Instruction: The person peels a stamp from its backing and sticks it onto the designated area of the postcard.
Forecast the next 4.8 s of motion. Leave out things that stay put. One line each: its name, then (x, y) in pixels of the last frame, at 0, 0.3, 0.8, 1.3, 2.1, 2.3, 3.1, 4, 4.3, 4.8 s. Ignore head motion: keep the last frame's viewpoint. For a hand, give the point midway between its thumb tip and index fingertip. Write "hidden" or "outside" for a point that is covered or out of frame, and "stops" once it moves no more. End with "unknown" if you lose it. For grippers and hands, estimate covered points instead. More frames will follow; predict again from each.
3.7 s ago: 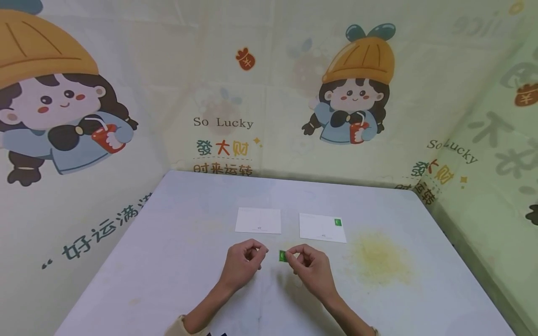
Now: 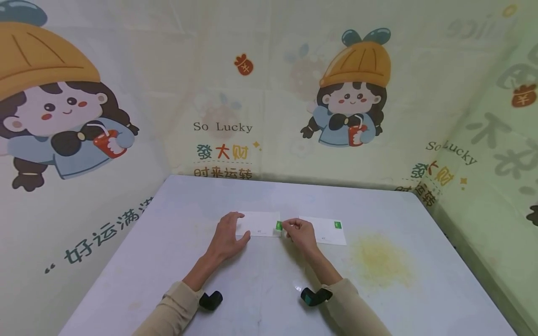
right hand: (283, 226) (283, 223) (281, 220) (280, 218) stops

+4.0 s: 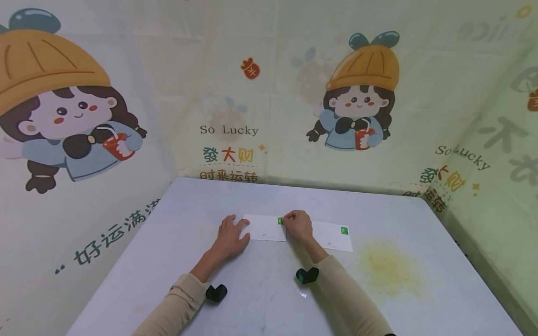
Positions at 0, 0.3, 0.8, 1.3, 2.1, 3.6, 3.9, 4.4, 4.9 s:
right hand: (284, 222) (284, 222) (285, 219) (287, 219) (284, 222) (272, 230) unknown

